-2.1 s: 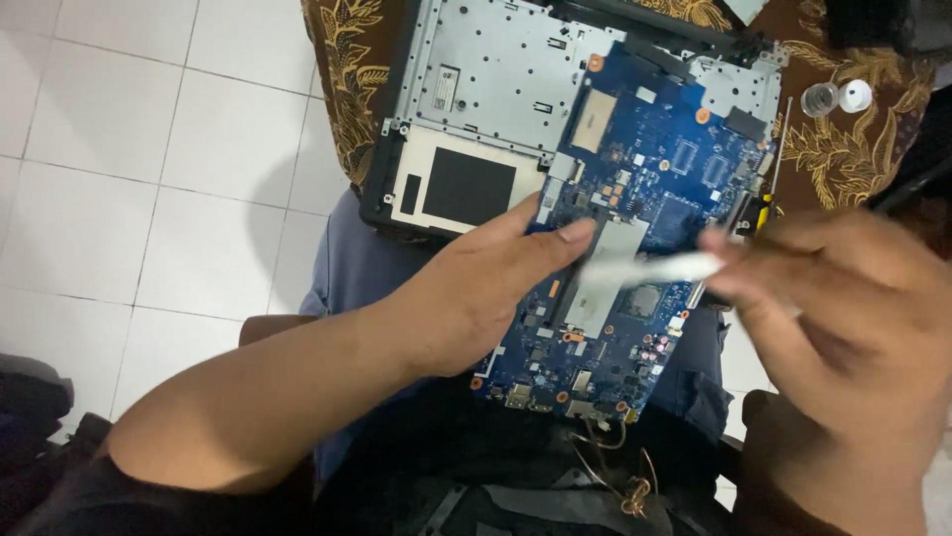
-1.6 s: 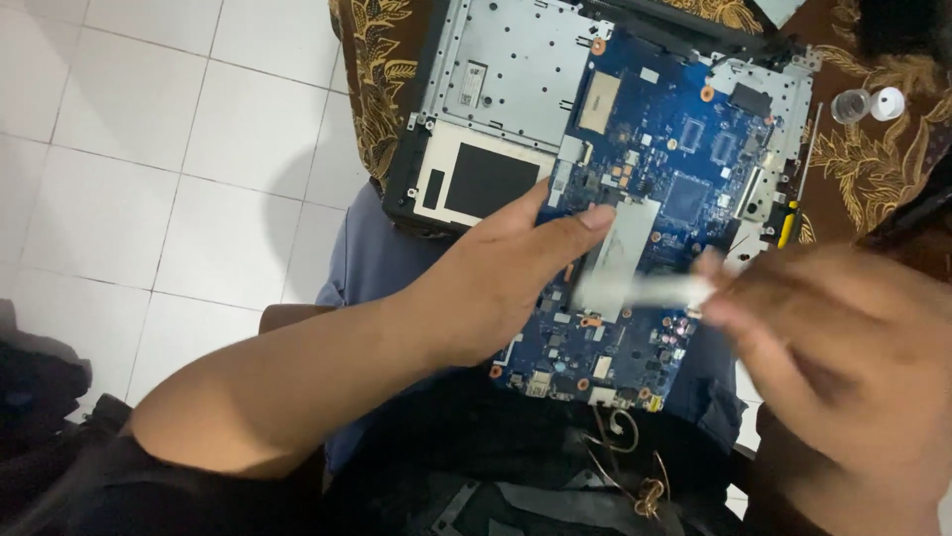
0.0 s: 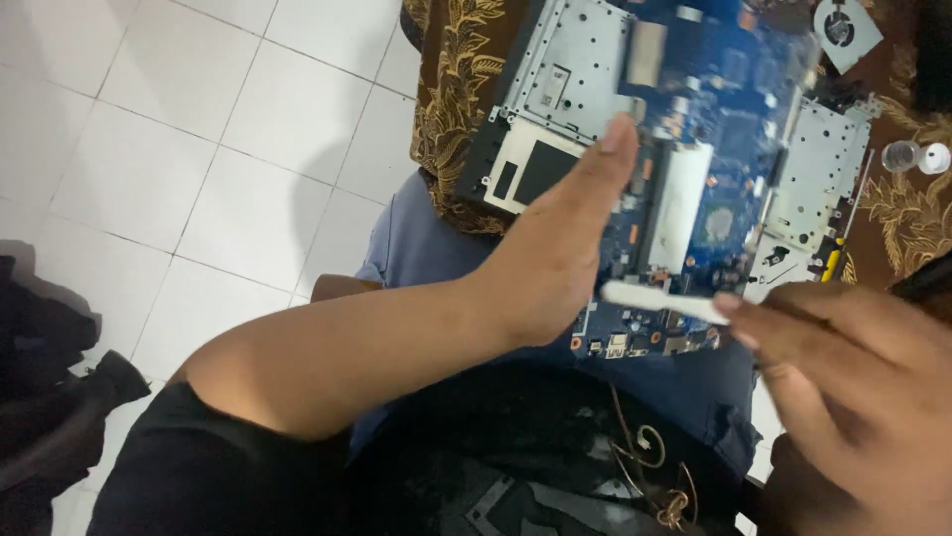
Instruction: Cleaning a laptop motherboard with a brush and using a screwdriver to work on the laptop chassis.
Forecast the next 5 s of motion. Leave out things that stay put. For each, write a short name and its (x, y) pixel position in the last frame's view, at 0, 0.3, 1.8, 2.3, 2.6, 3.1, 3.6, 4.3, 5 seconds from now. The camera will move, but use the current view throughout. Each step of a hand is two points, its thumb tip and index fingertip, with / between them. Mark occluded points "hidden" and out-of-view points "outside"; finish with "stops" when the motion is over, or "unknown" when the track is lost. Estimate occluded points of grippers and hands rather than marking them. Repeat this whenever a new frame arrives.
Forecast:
blue laptop motherboard: (692, 179) (712, 223) (720, 203) (751, 242) (762, 271) (744, 297) (711, 335) (706, 344) (723, 342)
white toothbrush: (702, 307) (771, 286) (794, 291) (846, 251) (916, 236) outside (913, 226) (822, 229) (944, 177)
left hand: (621, 188)/(627, 113) (656, 188)/(668, 140) (647, 181)/(674, 218) (677, 207)/(686, 183) (695, 223)/(677, 204) (680, 234)/(643, 221) (628, 304)/(684, 236) (621, 308)/(703, 241) (609, 274)/(678, 232)
right hand: (765, 347)/(728, 302) (865, 321)/(822, 264) (840, 349)/(835, 281) (891, 298)/(884, 257) (925, 286)/(925, 263) outside (921, 230)/(895, 202) (858, 190)/(865, 193) outside

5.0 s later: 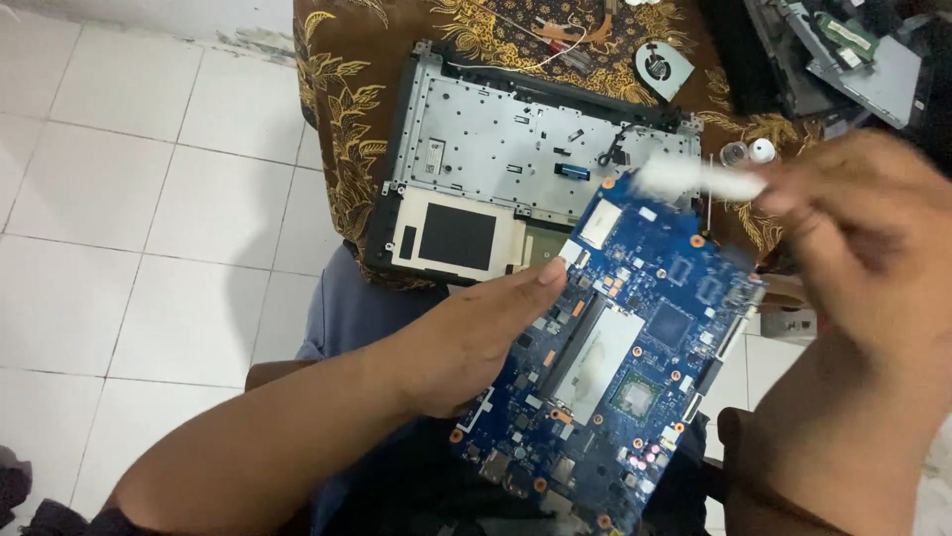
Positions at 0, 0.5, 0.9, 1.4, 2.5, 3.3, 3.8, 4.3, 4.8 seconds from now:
blue laptop motherboard: (613, 350) (605, 333) (596, 325) (595, 320) (582, 247) (460, 158) (465, 169) (599, 236) (593, 130)
white toothbrush: (732, 183) (835, 166) (824, 195) (768, 233) (653, 294) (627, 290) (723, 276) (826, 252) (823, 316)
left hand: (508, 312)/(557, 263) (501, 318)/(542, 250) (509, 301)/(531, 244) (535, 257)/(538, 244) (482, 270)/(505, 194) (439, 222)/(431, 167) (427, 261)/(436, 283) (365, 255)/(496, 199) (413, 96)/(510, 102)
right hand: (788, 190)/(768, 180) (859, 214)/(844, 187) (863, 229)/(859, 198) (788, 297)/(774, 241) (688, 349)/(668, 309) (692, 339)/(654, 288) (673, 330)/(633, 319) (737, 279)/(753, 292) (783, 335)/(749, 342)

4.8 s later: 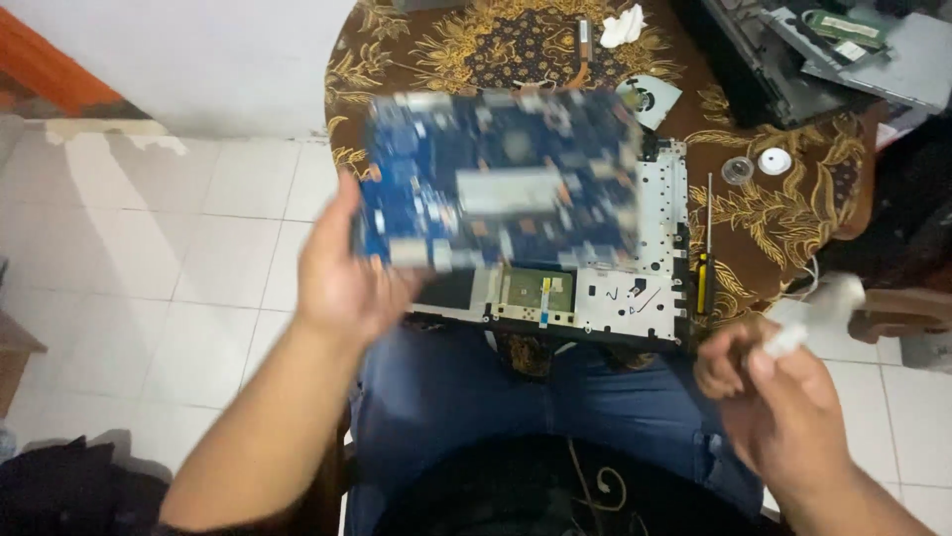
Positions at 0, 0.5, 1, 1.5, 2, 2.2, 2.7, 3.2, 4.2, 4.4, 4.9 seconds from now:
blue laptop motherboard: (500, 179) (442, 36) (465, 31) (458, 47) (476, 69) stops
white toothbrush: (796, 332) (805, 449) (787, 444) (757, 436) (751, 430) (743, 426) (702, 427) (592, 335) (460, 204) (487, 216) (541, 231)
laptop chassis with metal plate: (543, 275) (543, 275) (543, 275) (543, 275) (543, 275) (552, 237) (551, 232) (506, 247) (501, 242) (494, 240) (503, 225)
left hand: (351, 176)/(434, 166) (346, 17)/(399, 19) (388, 3)/(412, 17) (380, 22)/(385, 54) (417, 93)/(430, 83) (450, 141)/(455, 121) (450, 133)/(446, 136) (416, 134)/(424, 123) (442, 126)/(446, 119) (443, 155)/(434, 120) (444, 213)/(432, 109)
right hand: (753, 354)/(721, 363) (756, 435)/(708, 438) (754, 422)/(709, 431) (724, 419)/(695, 421) (714, 408)/(694, 413) (707, 403)/(690, 410) (688, 399)/(670, 398) (666, 387)/(606, 327) (493, 191)/(464, 191) (530, 205)/(491, 202) (594, 229)/(557, 220)

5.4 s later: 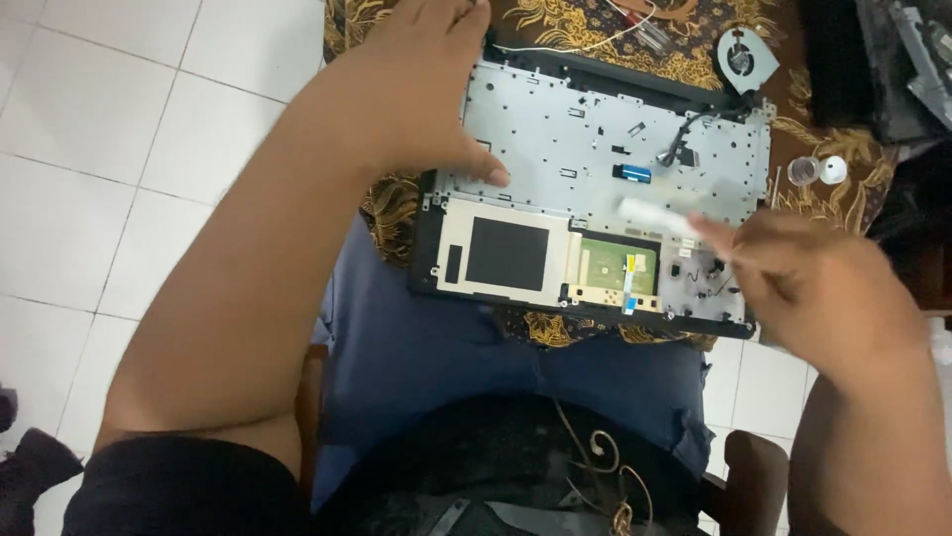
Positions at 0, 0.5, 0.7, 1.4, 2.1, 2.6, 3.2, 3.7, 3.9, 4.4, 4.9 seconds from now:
white toothbrush: (677, 223) (615, 220) (570, 232) (502, 259) (526, 221) (595, 262) (626, 266) (641, 315) (715, 289) (729, 253) (790, 238)
left hand: (502, 179)/outside (504, 178)/outside (507, 181)/outside (506, 179)/(487, 41) (508, 172)/(487, 51) (506, 173)/(490, 41) (501, 178)/(467, 81) (567, 292)/(567, 290) (555, 284)/(562, 293) (563, 326)/(613, 229) (556, 320)/(609, 232)
right hand: (742, 264)/(691, 225) (690, 261)/(640, 235) (650, 270)/(610, 245) (580, 258)/(519, 244) (590, 269)/(571, 269) (679, 295)/(617, 266) (683, 288)/(669, 312) (694, 345)/(685, 366) (770, 333)/(743, 290) (770, 286)/(752, 271) (835, 264)/(808, 257)

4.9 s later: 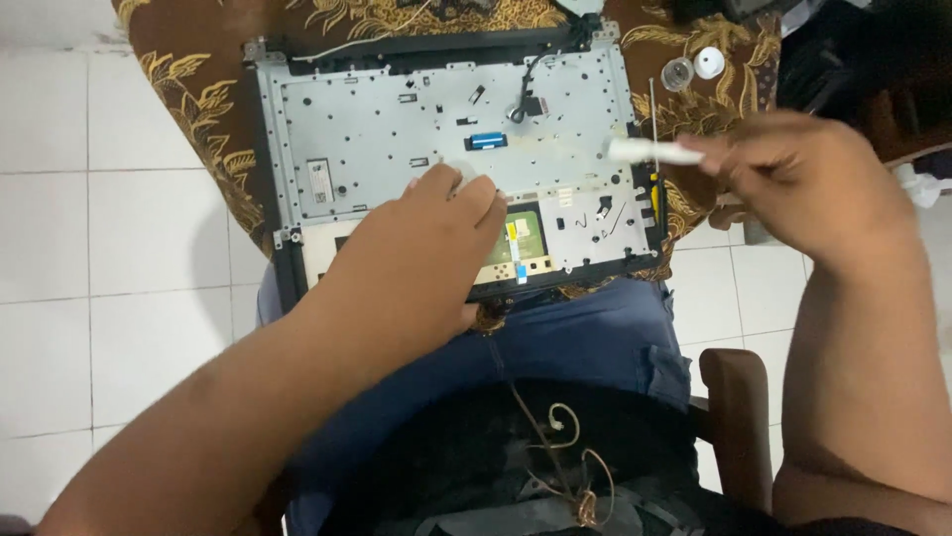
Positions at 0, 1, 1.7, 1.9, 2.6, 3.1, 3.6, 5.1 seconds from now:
white toothbrush: (678, 153) (670, 36) (680, 97) (685, 118) (697, 208) (702, 231) (697, 268) (706, 171)
left hand: (467, 311)/(487, 209) (493, 325)/(508, 197) (493, 323)/(503, 194) (497, 320)/(505, 193) (496, 320)/(502, 199) (499, 317)/(503, 193) stops
right hand: (727, 166)/(701, 166) (717, 47)/(677, 42) (715, 118)/(675, 98) (722, 139)/(688, 118) (740, 217)/(698, 214) (735, 249)/(703, 230) (727, 281)/(705, 273) (737, 192)/(703, 178)

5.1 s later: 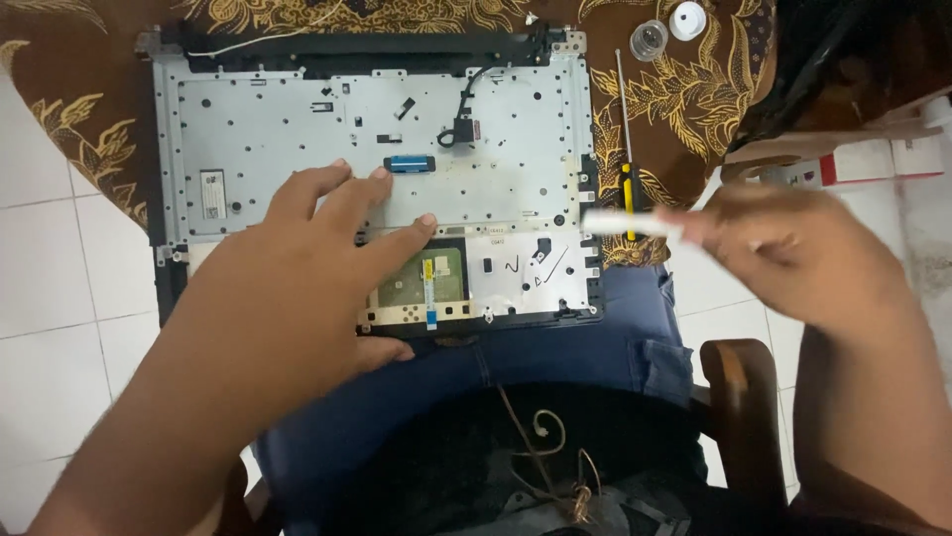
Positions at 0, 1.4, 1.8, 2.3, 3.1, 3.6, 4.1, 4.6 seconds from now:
white toothbrush: (659, 225) (775, 65) (796, 51) (776, 31) (747, 68) stops
laptop chassis with metal plate: (375, 186) (395, 194) (395, 194) (395, 194) (395, 194) (387, 192) (377, 220) (378, 254)
yellow and black screwdriver: (626, 158) (626, 158) (626, 158) (626, 158) (626, 158) (620, 171) (627, 183) (663, 169)
left hand: (405, 357)/(426, 219) (417, 244)/(442, 211) (430, 237)/(492, 209) (450, 267)/(483, 216) (447, 291)/(434, 186) (248, 199)/(63, 133) (153, 280)/(159, 258) (213, 347)/(251, 308)
right hand: (704, 246)/(666, 225) (783, 113)/(787, 76) (799, 103)/(805, 83) (775, 114)/(780, 57) (716, 143)/(731, 85) (618, 231)/(619, 172) (627, 230)/(630, 180) (668, 214)/(666, 156)

